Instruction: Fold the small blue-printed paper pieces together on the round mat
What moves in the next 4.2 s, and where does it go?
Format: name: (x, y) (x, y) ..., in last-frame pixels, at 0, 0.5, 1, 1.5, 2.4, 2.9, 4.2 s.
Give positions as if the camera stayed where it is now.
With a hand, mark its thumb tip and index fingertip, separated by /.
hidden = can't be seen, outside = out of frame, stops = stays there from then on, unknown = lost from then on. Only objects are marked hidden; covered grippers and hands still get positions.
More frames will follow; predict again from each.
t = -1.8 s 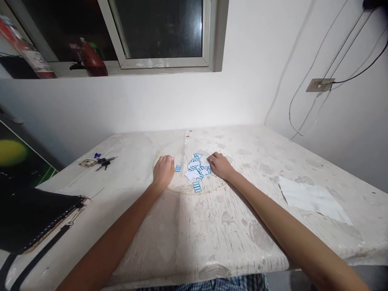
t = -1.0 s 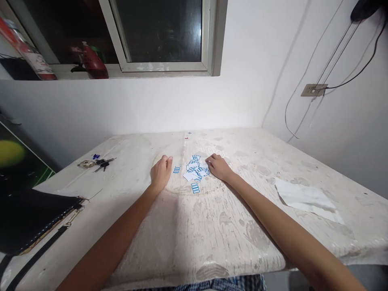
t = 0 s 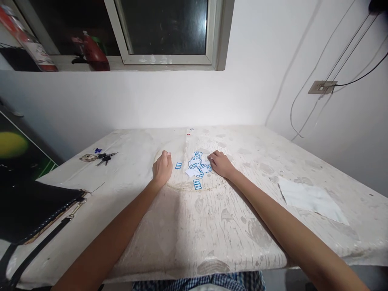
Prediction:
left hand: (168, 154)/(170, 158) (175, 158)/(176, 159) stops

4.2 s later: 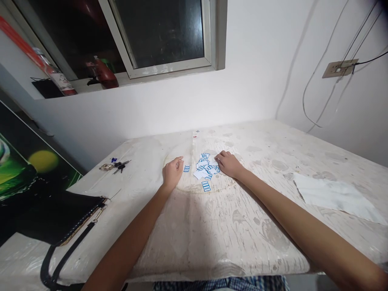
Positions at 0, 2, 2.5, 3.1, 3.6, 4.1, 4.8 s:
pile of blue-printed paper pieces: (206, 167) (206, 167) (205, 165) (201, 163) stops
right hand: (219, 161)/(216, 159) (217, 160)/(214, 159) (207, 168)/(207, 159) (207, 168)/(202, 163) (202, 176)/(201, 163) (210, 170)/(202, 163) (205, 174)/(208, 163)

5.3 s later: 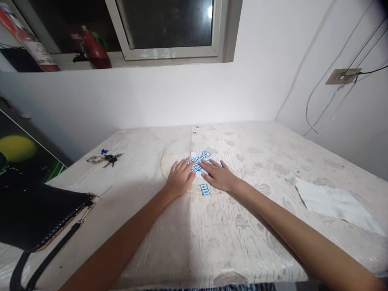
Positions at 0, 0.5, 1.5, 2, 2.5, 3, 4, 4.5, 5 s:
left hand: (194, 172)/(196, 163) (194, 166)/(198, 158) (198, 178)/(197, 167) (196, 176)/(196, 169) (196, 177)/(195, 174) (194, 176)/(195, 168) (198, 172)/(192, 167) (203, 178)/(196, 169) (189, 164)/(186, 167)
right hand: (203, 174)/(200, 163) (201, 177)/(198, 167) (203, 176)/(208, 164) (205, 177)/(206, 164) (211, 177)/(204, 168) (209, 168)/(207, 162) (197, 173)/(195, 166) (197, 174)/(196, 170) (199, 190)/(196, 178)

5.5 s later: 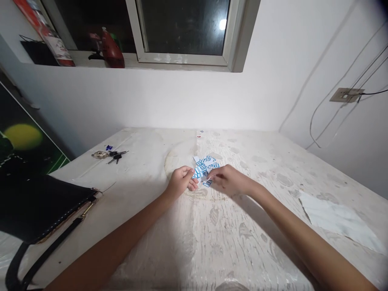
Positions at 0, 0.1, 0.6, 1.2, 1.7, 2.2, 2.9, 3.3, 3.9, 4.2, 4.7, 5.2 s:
blue-striped paper piece: (208, 183) (213, 176) (215, 182) (217, 187) (217, 191) (217, 191) (219, 193) (219, 195) (216, 190) (216, 190) (215, 192) (214, 193)
left hand: (199, 169)/(195, 174) (201, 169)/(197, 175) (208, 182)/(207, 191) (214, 190)/(215, 189) (214, 192)/(216, 192) (214, 189)/(215, 194) (213, 193)/(214, 195) (216, 192)/(215, 196) (211, 187)/(215, 186) (211, 190)/(215, 189) (209, 190)/(213, 193) (208, 191)/(212, 193)
right hand: (214, 180)/(207, 184) (215, 177)/(210, 178) (220, 178)/(219, 176) (223, 185)/(223, 187) (224, 187)/(223, 188) (221, 187)/(220, 185) (222, 194)/(213, 191) (221, 194)/(217, 194) (216, 189)/(214, 190) (217, 189)/(211, 191) (217, 192)/(209, 194) (218, 194)/(208, 196)

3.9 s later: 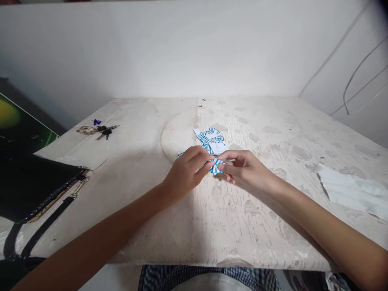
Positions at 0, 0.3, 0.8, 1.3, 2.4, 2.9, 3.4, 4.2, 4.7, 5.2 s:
blue-striped paper piece: (217, 167) (217, 166) (215, 168) (213, 170) (213, 170) (213, 165) (213, 165) (216, 159) (214, 160) (214, 164)
left hand: (211, 164)/(215, 163) (210, 167)/(215, 165) (209, 166)/(213, 170) (206, 167)/(211, 171) (205, 165)/(209, 172) (202, 161)/(204, 164) (199, 159)/(200, 161) (197, 142)/(188, 159) unknown
right hand: (217, 165)/(214, 167) (218, 166)/(211, 168) (219, 169)/(208, 171) (219, 171)/(207, 173) (219, 171)/(206, 172) (221, 168)/(209, 172) (221, 168)/(210, 168) (225, 161)/(213, 163) (218, 161)/(212, 159) (218, 162)/(211, 163)

